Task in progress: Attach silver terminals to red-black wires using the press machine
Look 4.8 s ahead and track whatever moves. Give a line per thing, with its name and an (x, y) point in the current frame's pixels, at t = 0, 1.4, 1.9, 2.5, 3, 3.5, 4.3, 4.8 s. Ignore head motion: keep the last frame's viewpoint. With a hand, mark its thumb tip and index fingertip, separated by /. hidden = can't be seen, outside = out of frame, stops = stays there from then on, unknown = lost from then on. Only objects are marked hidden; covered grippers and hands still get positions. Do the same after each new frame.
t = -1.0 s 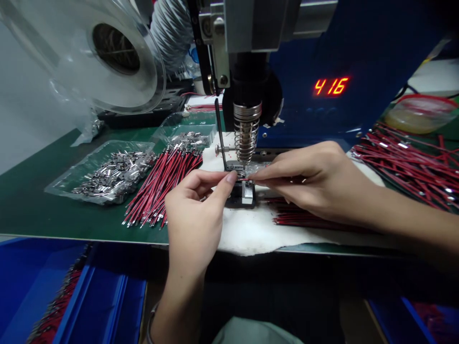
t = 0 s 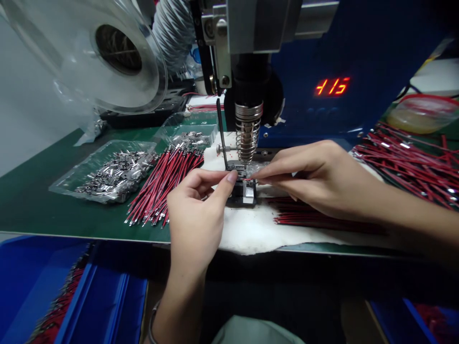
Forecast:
right hand: (266, 183)/(247, 181) (258, 175)/(257, 181) stops

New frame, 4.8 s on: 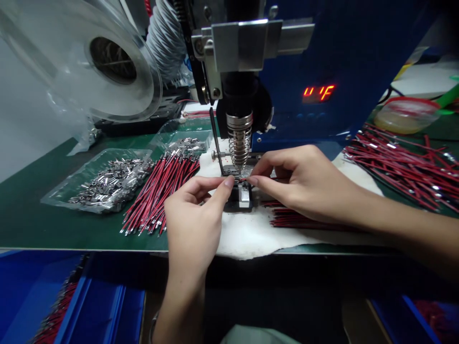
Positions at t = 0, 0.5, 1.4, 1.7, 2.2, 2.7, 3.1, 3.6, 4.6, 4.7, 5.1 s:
red-black wire: (274, 178) (274, 178) (273, 178) (273, 178) (273, 178) (273, 178) (275, 183) (274, 180) (274, 184) stops
left hand: (235, 179)/(231, 182) (235, 178)/(230, 182) (233, 179)/(230, 182) (234, 178)/(231, 182) (235, 179)/(231, 182) (233, 178)/(229, 182) (230, 182)/(227, 184) (231, 181)/(227, 185) (231, 185)/(226, 190) (231, 187)/(225, 194) (230, 189)/(223, 197)
right hand: (255, 179)/(252, 186) (255, 179)/(252, 186) (255, 180)/(253, 186) (255, 180)/(252, 186) (256, 180)/(253, 185) (253, 180)/(250, 184) (257, 187)/(253, 188) (255, 183)/(253, 187) (263, 184)/(251, 188) (264, 186)/(251, 189) (266, 188)/(253, 191)

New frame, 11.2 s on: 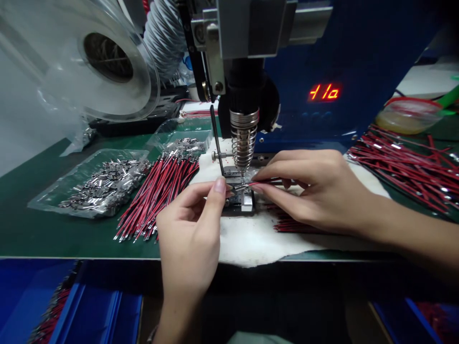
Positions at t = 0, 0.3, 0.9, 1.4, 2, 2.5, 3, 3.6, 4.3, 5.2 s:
red-black wire: (278, 183) (278, 186) (282, 186) (281, 186) (279, 180) (280, 180) (281, 179) (282, 179) (282, 179) (284, 193)
silver terminal: (237, 188) (235, 186) (234, 187) (235, 186) (232, 177) (233, 177) (233, 175) (234, 174) (234, 175) (237, 192)
left hand: (225, 183)/(228, 191) (224, 181)/(228, 192) (220, 181)/(226, 190) (220, 181)/(226, 188) (221, 180)/(223, 179) (221, 176)/(224, 178) (221, 177)/(224, 177) (222, 178)/(226, 176) (223, 176)/(225, 177) (225, 189)/(217, 185)
right hand: (260, 185)/(252, 184) (262, 186)/(250, 191) (264, 183)/(252, 189) (261, 185)/(250, 188) (256, 176)/(245, 181) (256, 177)/(247, 177) (257, 175)/(247, 173) (258, 174)/(248, 173) (258, 174)/(248, 176) (262, 191)/(255, 194)

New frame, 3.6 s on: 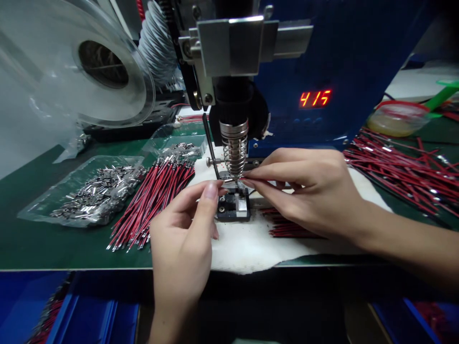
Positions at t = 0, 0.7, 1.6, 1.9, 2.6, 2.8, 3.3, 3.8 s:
red-black wire: (275, 185) (275, 186) (277, 200) stops
silver terminal: (228, 182) (228, 182) (231, 200) stops
left hand: (216, 186)/(220, 183) (216, 184)/(219, 184) (219, 197)/(211, 193) (224, 199)/(213, 193) (225, 202)/(216, 196) stops
right hand: (251, 181)/(242, 180) (251, 181)/(242, 183) (255, 198)/(249, 201) (257, 199)/(248, 205) stops

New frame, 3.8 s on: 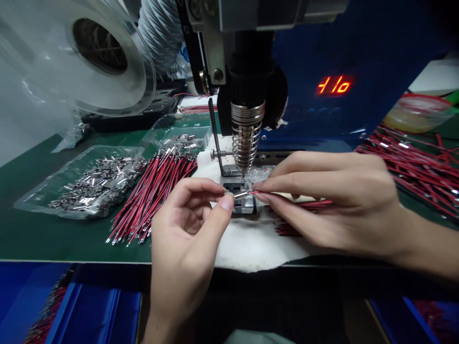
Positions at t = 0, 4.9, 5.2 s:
left hand: (230, 198)/(222, 191) (214, 215)/(194, 208) (208, 210)/(191, 202)

